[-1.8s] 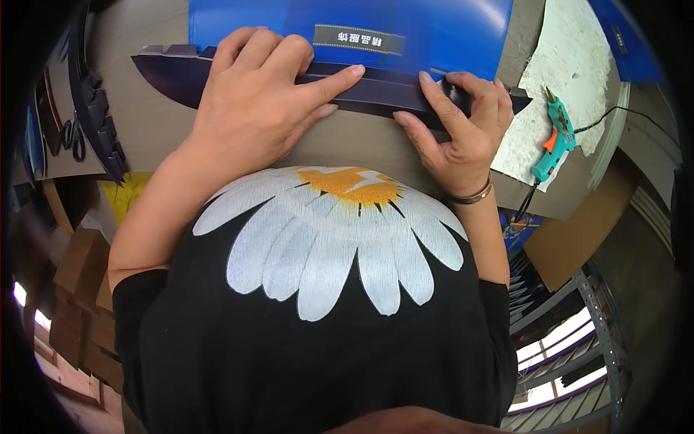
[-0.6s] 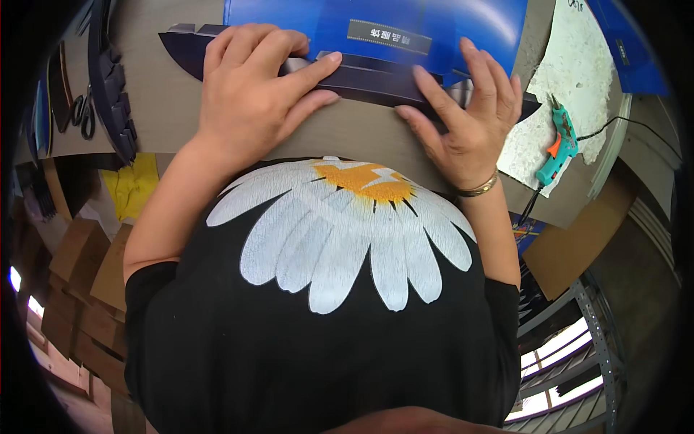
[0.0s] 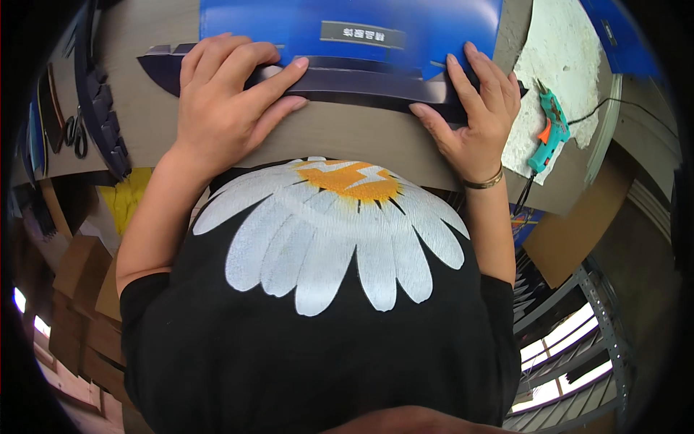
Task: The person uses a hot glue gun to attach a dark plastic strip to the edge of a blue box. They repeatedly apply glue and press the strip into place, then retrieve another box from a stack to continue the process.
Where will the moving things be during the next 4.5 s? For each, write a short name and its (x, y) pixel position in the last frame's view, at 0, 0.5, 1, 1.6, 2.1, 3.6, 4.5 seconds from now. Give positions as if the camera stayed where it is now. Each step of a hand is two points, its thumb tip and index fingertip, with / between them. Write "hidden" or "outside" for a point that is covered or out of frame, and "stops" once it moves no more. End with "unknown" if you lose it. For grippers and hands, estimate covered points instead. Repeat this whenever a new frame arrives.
dark plastic strip: (356, 85) (355, 85) (355, 84) (328, 100) (322, 103) (318, 102) (342, 103)
blue printed box panel: (352, 18) (352, 22) (354, 18) (350, 7) (356, 2) outside (357, 22)
left hand: (286, 99)/(301, 63) (286, 97)/(308, 64) (291, 94)/(312, 64) (221, 104)/(262, 70) (231, 82)/(259, 67) (282, 18)/outside outside

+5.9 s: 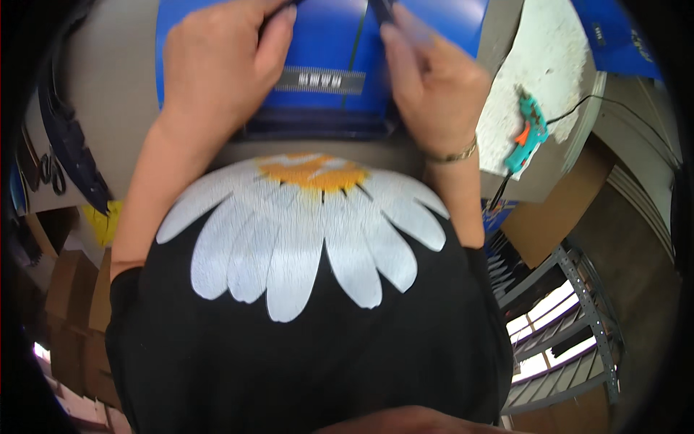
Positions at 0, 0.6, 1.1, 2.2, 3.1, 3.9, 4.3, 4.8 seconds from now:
dark plastic strip: (317, 128) (316, 119) (313, 113) (314, 117) (297, 127) (313, 122) (313, 122) (306, 117)
teal hot glue gun: (531, 125) (531, 125) (531, 125) (529, 130) (335, 96) (378, 22) (403, 3) outside
left hand: (282, 12)/outside (285, 5)/outside (237, 25)/outside (218, 51)/outside (202, 60)/outside (213, 58)/outside (228, 55)/(232, 4) outside
right hand: (384, 36)/(395, 12) (388, 21)/(392, 5) (452, 71)/(450, 48) (519, 150)/(518, 143) (324, 137)/(330, 93) (339, 57)/(380, 32) (364, 29)/(404, 5) (402, 15)/outside

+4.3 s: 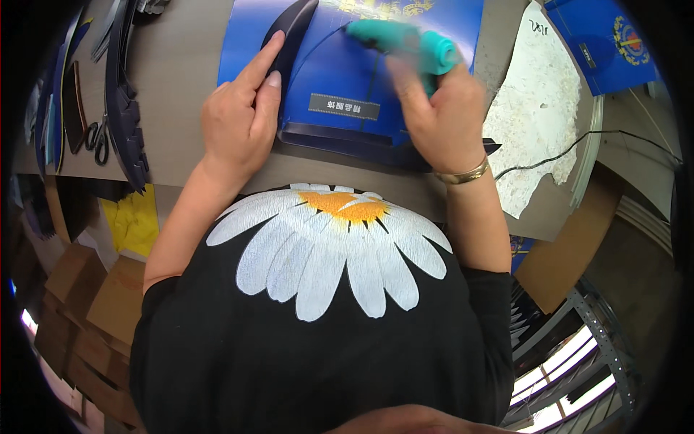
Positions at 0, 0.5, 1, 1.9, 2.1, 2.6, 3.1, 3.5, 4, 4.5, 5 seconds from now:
dark plastic strip: (338, 142) (327, 141) (327, 143) (324, 144) (324, 144) (323, 144) (324, 143) (328, 136) (332, 135) (335, 134) (330, 131)
teal hot glue gun: (407, 44) (425, 36) (417, 41) (435, 42) (436, 42) (440, 42) (450, 50) (480, 73) (488, 118) (474, 130) (474, 142)
left hand: (276, 79)/(284, 39) (301, 37)/(302, 16) (304, 38)/(309, 19) (326, 37)/(327, 16) (333, 36)/(328, 20) (334, 35)/(333, 21) (340, 30)/(335, 19) (333, 31)/(333, 24) (306, 54)/(316, 35) (346, 30)/(353, 21) (333, 26)/(339, 12)
right hand: (379, 65)/(408, 47) (406, 55)/(415, 44) (404, 41)/(402, 43) (419, 53)/(419, 41) (417, 55)/(422, 38) (421, 55)/(428, 42) (431, 55)/(429, 44) (441, 67)/(439, 64) (480, 128)/(476, 107) (461, 143)/(467, 122) (463, 154)/(467, 135)

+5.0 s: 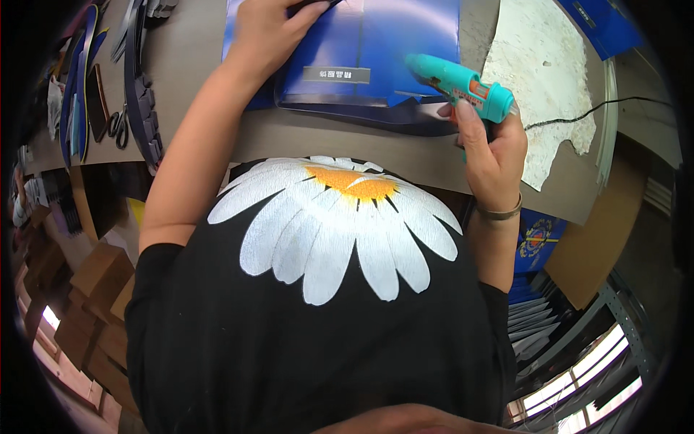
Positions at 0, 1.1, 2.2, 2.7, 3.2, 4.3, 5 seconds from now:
dark plastic strip: (334, 110) (344, 115) (350, 118) (345, 111) (274, 43) (274, 43) (351, 115)
teal hot glue gun: (460, 85) (438, 72) (424, 22) (531, 97) (539, 142) (532, 128) (533, 136)
left hand: (318, 8)/outside (295, 41)/(314, 22) (299, 44)/(315, 27) (326, 39)/(348, 14) (458, 101)/(478, 51) (425, 53)/(455, 4) (323, 30)/(337, 4)
right hand: (457, 105)/(460, 88) (438, 97)/(457, 83) (429, 48)/(448, 36) (535, 113)/(534, 99) (532, 158)/(540, 145) (527, 131)/(528, 139) (430, 131)/(436, 107)

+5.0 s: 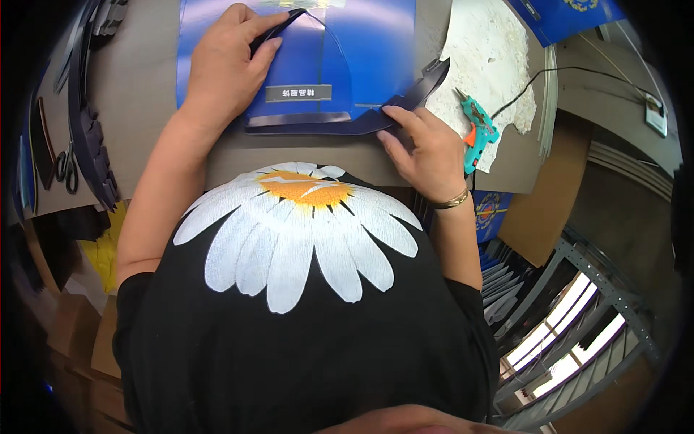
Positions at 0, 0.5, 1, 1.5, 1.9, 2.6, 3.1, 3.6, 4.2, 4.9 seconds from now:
dark plastic strip: (304, 127) (305, 129) (308, 136) (309, 138) (314, 139) (307, 131) (306, 116) (297, 94) (310, 88) (311, 78)
blue printed box panel: (304, 43) (304, 43) (304, 43) (304, 43) (304, 43) (304, 43) (304, 43) (304, 43) (321, 41) (328, 36)
left hand: (273, 41)/(288, 13) (277, 44)/(290, 24) (278, 49)/(292, 24) (278, 46)/(297, 20) (284, 43)/(298, 25) (279, 38)/(294, 16) (286, 28)/(297, 11) (267, 23)/(275, 5) (293, 98)/(334, 63) (293, 78)/(315, 38)
right hand: (382, 134)/(388, 111) (381, 75)/(392, 38) (360, 74)/(359, 40) (336, 45)/(341, 30) (331, 35)/(335, 33) (317, 21)/(328, 20) (318, 23)/(328, 19) (331, 16)/(343, 11) (357, 90)/(364, 78) (347, 87)/(348, 66)

